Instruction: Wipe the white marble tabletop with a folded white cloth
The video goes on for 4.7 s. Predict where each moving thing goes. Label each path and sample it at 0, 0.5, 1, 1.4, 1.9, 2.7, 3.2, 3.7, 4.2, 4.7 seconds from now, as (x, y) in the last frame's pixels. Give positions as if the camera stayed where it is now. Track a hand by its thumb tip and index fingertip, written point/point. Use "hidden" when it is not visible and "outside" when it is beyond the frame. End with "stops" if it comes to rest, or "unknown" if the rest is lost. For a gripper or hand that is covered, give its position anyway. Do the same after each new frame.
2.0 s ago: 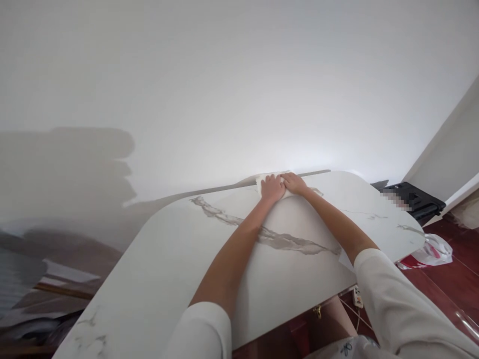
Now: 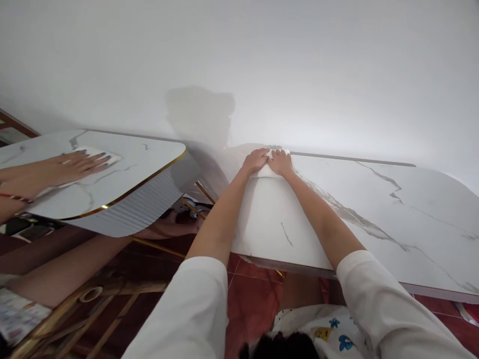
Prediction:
folded white cloth: (269, 165) (267, 182) (256, 209) (256, 230) (281, 190) (282, 163) (290, 158) (296, 163) (294, 178) (287, 210)
left hand: (266, 156)/(271, 150) (264, 174)/(268, 164) (250, 199)/(252, 185) (255, 218)/(254, 202) (280, 183)/(282, 173) (280, 151)/(282, 150) (288, 148)/(290, 150) (294, 154)/(297, 154) (292, 169)/(295, 164) (284, 199)/(286, 187)
right hand: (271, 157)/(273, 152) (266, 177)/(268, 167) (254, 205)/(255, 190) (261, 223)/(260, 206) (284, 184)/(282, 176) (286, 155)/(283, 152) (293, 150)/(293, 154) (300, 156)/(299, 154) (297, 172)/(297, 167) (287, 203)/(291, 189)

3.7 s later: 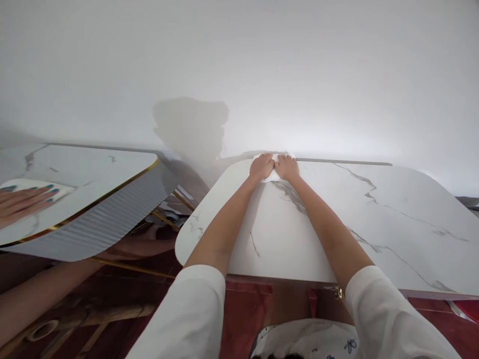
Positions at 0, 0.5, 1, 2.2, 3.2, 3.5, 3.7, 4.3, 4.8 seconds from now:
folded white cloth: (274, 169) (271, 184) (261, 218) (283, 190) (287, 167) (294, 165) (295, 168) (293, 189) (284, 222)
left hand: (271, 160)/(275, 159) (267, 175)/(272, 169) (256, 207)/(261, 194) (279, 182)/(281, 176) (285, 157)/(285, 160) (294, 157)/(294, 160) (295, 161)/(296, 161) (291, 180)/(293, 175) (280, 211)/(284, 198)
right hand: (277, 161)/(277, 159) (272, 177)/(274, 172) (259, 211)/(266, 196) (285, 183)/(283, 174) (290, 159)/(288, 158) (298, 159)/(297, 158) (300, 162)/(299, 158) (297, 182)/(297, 176) (286, 215)/(290, 200)

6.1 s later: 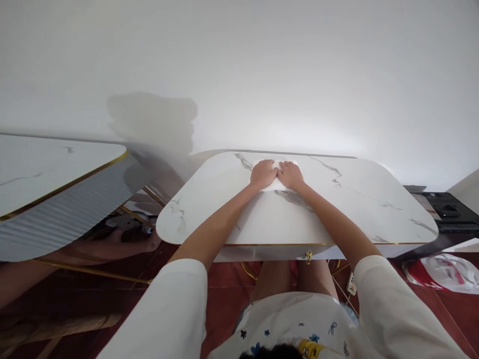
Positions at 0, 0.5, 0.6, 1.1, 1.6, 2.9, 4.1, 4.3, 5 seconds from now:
folded white cloth: (275, 176) (274, 164) (274, 163) (273, 160) (284, 160) (284, 196) (293, 183) (291, 175) (289, 163)
left hand: (274, 168)/(275, 162) (272, 157)/(272, 153) (272, 156)/(273, 153) (273, 152)/(273, 154) (285, 153)/(283, 153) (285, 189)/(285, 183) (296, 177)/(296, 175) (293, 168)/(293, 166) (291, 156)/(291, 154)
right hand: (280, 170)/(279, 166) (276, 158)/(276, 156) (276, 157)/(276, 155) (277, 154)/(276, 153) (290, 154)/(288, 153) (291, 190)/(289, 181) (300, 178)/(297, 171) (297, 169)/(295, 163) (295, 156)/(293, 153)

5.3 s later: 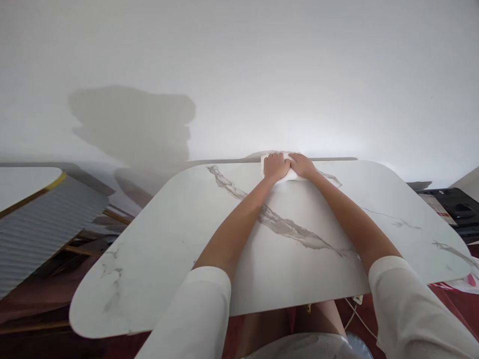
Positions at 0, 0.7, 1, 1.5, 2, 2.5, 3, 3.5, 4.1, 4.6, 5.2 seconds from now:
folded white cloth: (284, 168) (291, 181) (290, 196) (288, 235) (301, 259) (314, 221) (301, 183) (291, 171) (301, 171) (309, 193) (318, 242)
left hand: (285, 159)/(284, 159) (292, 174)/(292, 169) (291, 189)/(292, 182) (289, 228)/(291, 214) (305, 251)/(304, 230) (315, 213)/(317, 204) (304, 177)/(303, 169) (295, 162)/(294, 159) (306, 165)/(305, 160) (312, 188)/(311, 180) (324, 233)/(325, 219)
right hand: (289, 159)/(287, 155) (297, 174)/(294, 166) (298, 189)/(295, 179) (298, 227)/(294, 210) (315, 249)/(308, 225) (322, 213)/(317, 199) (308, 177)/(304, 169) (300, 163)/(297, 157) (311, 165)/(308, 158) (317, 187)/(311, 177) (332, 232)/(324, 212)

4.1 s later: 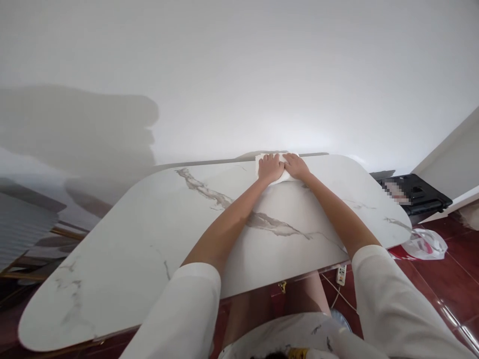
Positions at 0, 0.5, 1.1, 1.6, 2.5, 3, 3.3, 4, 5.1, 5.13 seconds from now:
folded white cloth: (276, 169) (283, 188) (291, 231) (312, 222) (291, 172) (293, 164) (302, 164) (317, 188) (346, 213) (345, 212)
left hand: (280, 162)/(280, 158) (284, 183)/(284, 176) (294, 222)/(295, 210) (319, 216)/(316, 207) (295, 166)/(294, 162) (300, 157)/(297, 157) (307, 159)/(305, 156) (324, 183)/(321, 178) (357, 209)/(348, 198) (356, 207)/(348, 197)
right hand: (285, 162)/(282, 156) (290, 182)/(285, 173) (302, 221)/(296, 204) (325, 214)/(316, 198) (300, 166)/(294, 159) (302, 157)/(298, 152) (311, 159)/(306, 153) (327, 181)/(321, 172) (357, 205)/(346, 194) (356, 204)/(346, 193)

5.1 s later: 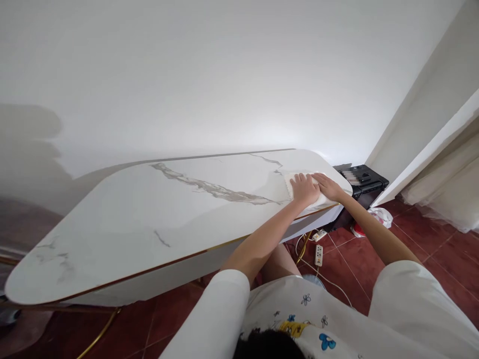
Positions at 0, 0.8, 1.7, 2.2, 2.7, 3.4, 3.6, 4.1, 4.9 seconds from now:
folded white cloth: (308, 190) (281, 168) (276, 158) (286, 165) (293, 178) (305, 196) (312, 196) (307, 179) (284, 162)
left hand: (314, 183)/(309, 178) (285, 162)/(283, 161) (281, 151)/(278, 150) (291, 158)/(288, 156) (299, 171)/(296, 168) (314, 190)/(307, 181) (322, 190)/(314, 180) (314, 173)/(309, 170) (288, 154)/(286, 154)
right hand: (316, 183)/(308, 177) (288, 163)/(283, 158) (282, 152)/(278, 149) (293, 159)/(289, 154) (299, 172)/(294, 166) (314, 189)/(307, 180) (322, 188)/(314, 180) (315, 174)/(308, 168) (291, 155)/(286, 151)

